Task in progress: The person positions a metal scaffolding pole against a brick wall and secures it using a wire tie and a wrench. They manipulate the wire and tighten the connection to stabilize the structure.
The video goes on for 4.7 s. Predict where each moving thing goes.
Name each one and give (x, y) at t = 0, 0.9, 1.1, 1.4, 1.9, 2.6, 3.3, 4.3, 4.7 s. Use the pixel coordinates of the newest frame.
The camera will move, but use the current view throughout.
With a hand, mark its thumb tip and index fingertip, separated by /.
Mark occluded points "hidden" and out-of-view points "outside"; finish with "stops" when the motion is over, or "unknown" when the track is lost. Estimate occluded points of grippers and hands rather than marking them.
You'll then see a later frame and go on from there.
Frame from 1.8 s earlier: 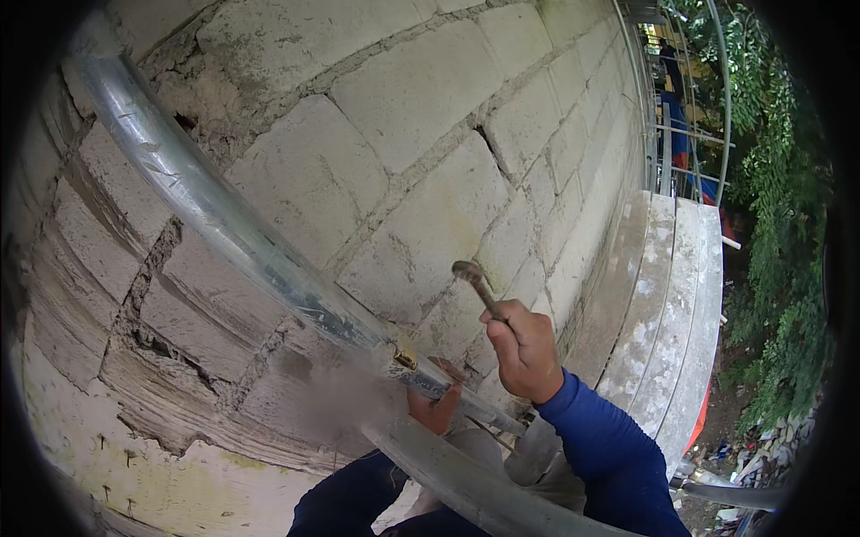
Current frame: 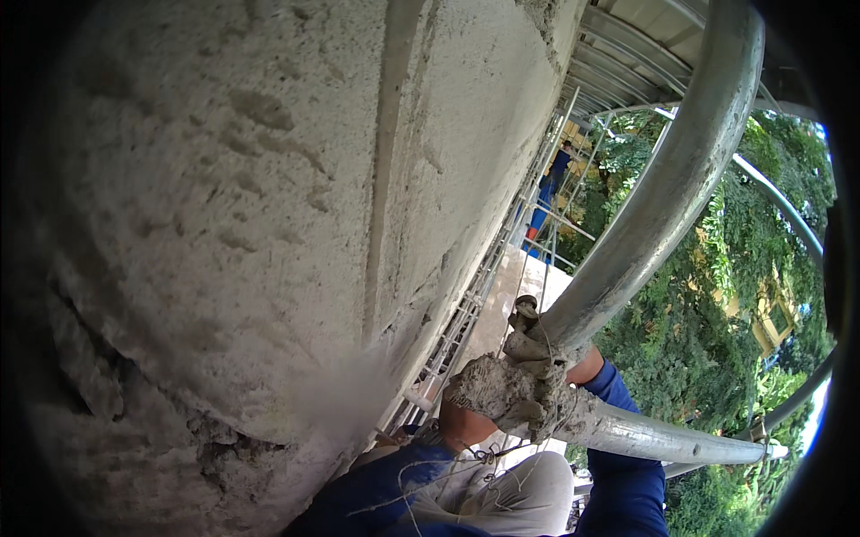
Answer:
metal combination wrench: hidden (526, 443) (567, 461) (659, 493) (676, 378) (590, 411) (569, 417) (562, 434) (600, 420)
left hand: (519, 403)/(515, 377) (474, 408)/(462, 388) (482, 412)/(458, 386) (433, 459)/(406, 431) outside (513, 427)/(471, 416) (505, 415)/(487, 386) unknown
right hand: (528, 359)/(520, 329) (535, 460)/(532, 460) outside (680, 490)/(647, 514) (689, 396)/(662, 402) (616, 430)/(607, 436) (592, 438)/(594, 447) (583, 454)/(585, 464) (614, 429)/(617, 450)

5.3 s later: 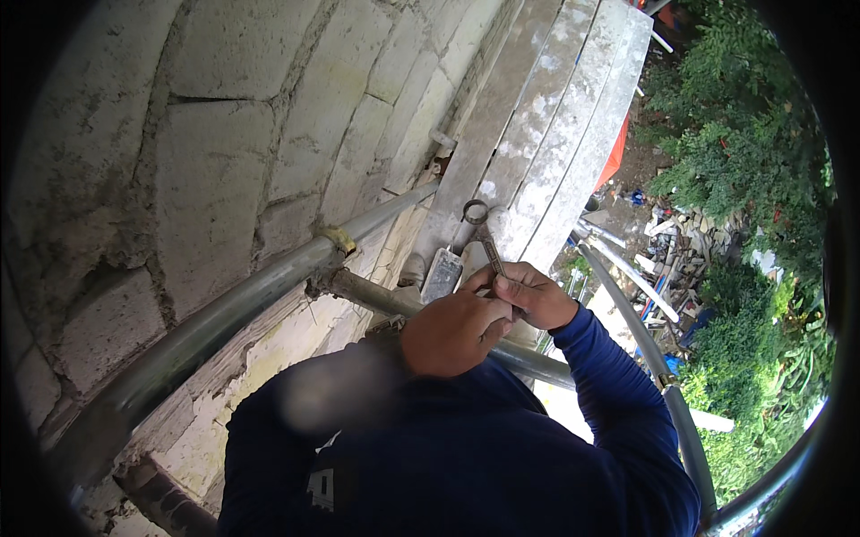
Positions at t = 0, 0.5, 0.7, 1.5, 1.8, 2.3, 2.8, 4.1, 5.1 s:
metal combination wrench: (490, 251) (662, 168) (786, 222) (658, 189) (646, 181) (618, 163) (574, 148) (571, 158) (626, 181)
thin tie wire: hidden (548, 162) (637, 155) (559, 180) (530, 190) (554, 178) (564, 171) (563, 198) (531, 145)
left hand: (508, 326)/(506, 319) (475, 136)/(461, 180) (478, 146)/(465, 175) (430, 118)/(439, 125) (536, 147)/(534, 159) (554, 147)/(557, 143) (554, 161)/(557, 162) (554, 186)/(556, 189) (529, 151)/(527, 158)
right hand: (494, 281)/(466, 286) (638, 190)/(630, 197) (768, 205)/(761, 202) (645, 201)/(638, 199) (633, 187)/(608, 175) (622, 188)/(585, 188) (583, 185)/(563, 188) (582, 199)/(559, 204) (601, 203)/(587, 195)

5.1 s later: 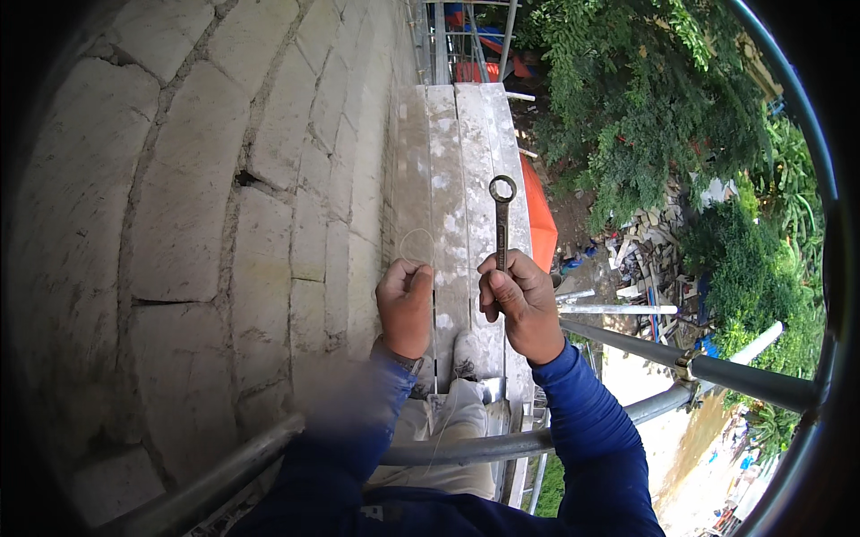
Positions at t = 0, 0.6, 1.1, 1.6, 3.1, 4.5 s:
metal combination wrench: (503, 238) (513, 243) (497, 256) (497, 252) (488, 247) (460, 247)
thin tie wire: (425, 262) (474, 289) (459, 298) (468, 295) (462, 293) (459, 283)
left hand: (425, 268)/(428, 274) (469, 292)/(472, 298) (445, 280)/(448, 292) (462, 292)/(462, 294) (456, 293)/(453, 286) (448, 288)/(439, 284)
right hand: (492, 270)/(481, 272) (481, 279)/(481, 282) (473, 293)/(470, 305) (474, 285)/(475, 301) (473, 295)/(481, 291) (479, 284)/(476, 277)

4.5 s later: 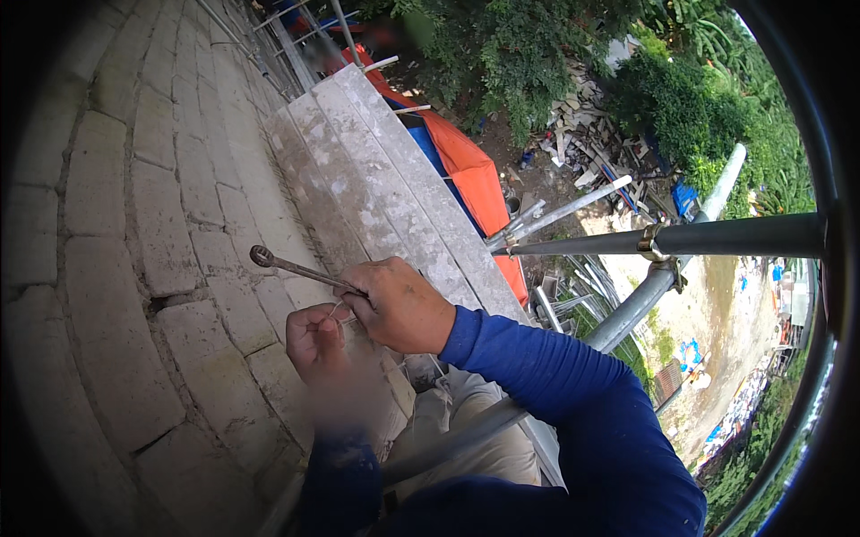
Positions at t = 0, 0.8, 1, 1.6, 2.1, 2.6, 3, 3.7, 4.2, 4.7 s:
metal combination wrench: (316, 275) (337, 263) (338, 272) (346, 283) (373, 363) (344, 385) (408, 347) (525, 355) (535, 349) (502, 349)
thin tie wire: (336, 307) (332, 309) (340, 309) hidden hidden hidden (399, 383) (492, 383) (487, 389) (474, 391)
left hand: (325, 319)/(325, 315) (316, 315)/(318, 315) (329, 313)/(328, 311) (345, 333)/(343, 329) (374, 394)/(368, 402) (352, 425)/(349, 428) (391, 383)/(390, 380) (483, 381)/(480, 376) (477, 380)/(472, 379) (467, 374)/(460, 372)
right hand: (354, 299)/(348, 293) (350, 311)/(350, 307) (354, 309)/(362, 307) (355, 315)/(363, 329) (380, 378)/(393, 381) (360, 407)/(366, 413) (411, 376)/(409, 374) (498, 388)/(498, 391) (503, 383)/(500, 383) (488, 387)/(484, 391)

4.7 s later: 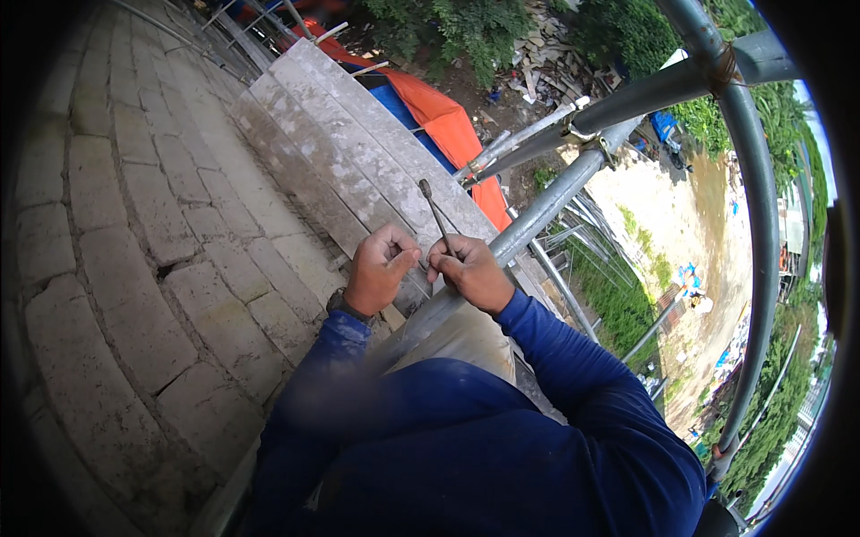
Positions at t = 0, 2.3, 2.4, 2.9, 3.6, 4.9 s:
metal combination wrench: (441, 226) (378, 228) (373, 231) (358, 241) (351, 224) (366, 206)
thin tie wire: (425, 266) (383, 265) (376, 268) (367, 276) (369, 278) (371, 261)
left hand: (415, 251)/(410, 251) (371, 270)/(380, 267) (363, 274)/(370, 270) (361, 295)/(368, 287) (360, 276)/(367, 284) (365, 276)/(370, 274)
right hand: (436, 260)/(433, 265) (389, 243)/(400, 243) (383, 248)/(395, 246) (371, 249)/(380, 247) (365, 257)/(367, 260) (368, 242)/(385, 247)

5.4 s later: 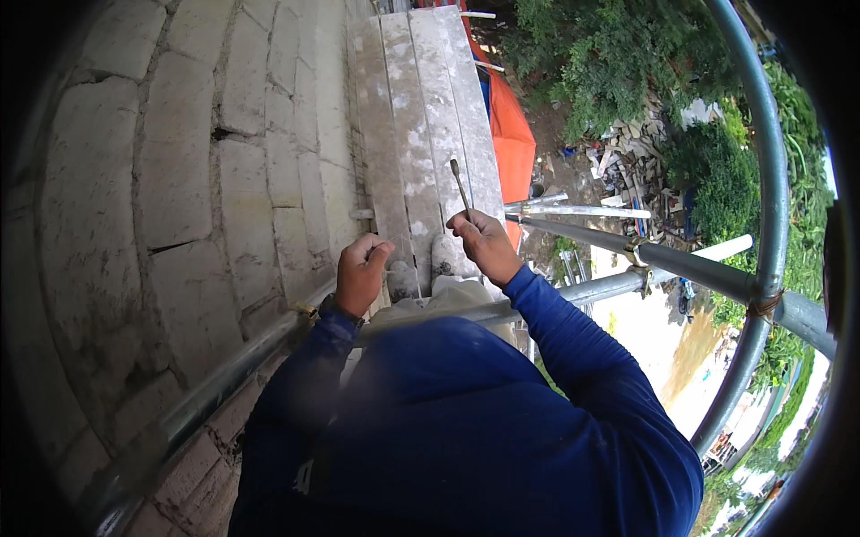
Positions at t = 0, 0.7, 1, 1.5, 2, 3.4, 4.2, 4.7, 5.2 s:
metal combination wrench: (464, 199) (442, 218) (438, 216) (442, 199) (461, 213) (444, 222) (443, 227) (456, 234) (470, 226)
thin tie wire: (419, 242) (427, 253) (441, 254) (416, 233) (421, 248) (409, 269) (405, 251) (425, 254) (435, 258)
left hand: (385, 246)/(390, 249) (412, 262)/(411, 260) (426, 257)/(434, 262) (364, 245)/(377, 258) (405, 279)/(408, 280) (360, 250)/(369, 262) (334, 233)/(339, 247) (372, 237)/(375, 253) (391, 252)/(391, 269)
right hand: (456, 223)/(451, 235) (454, 237)/(452, 247) (449, 234)/(450, 241) (449, 221)/(439, 234) (440, 227)/(433, 230) (421, 260)/(424, 256) (451, 251)/(456, 250) (464, 253)/(458, 249) (479, 246)/(473, 243)

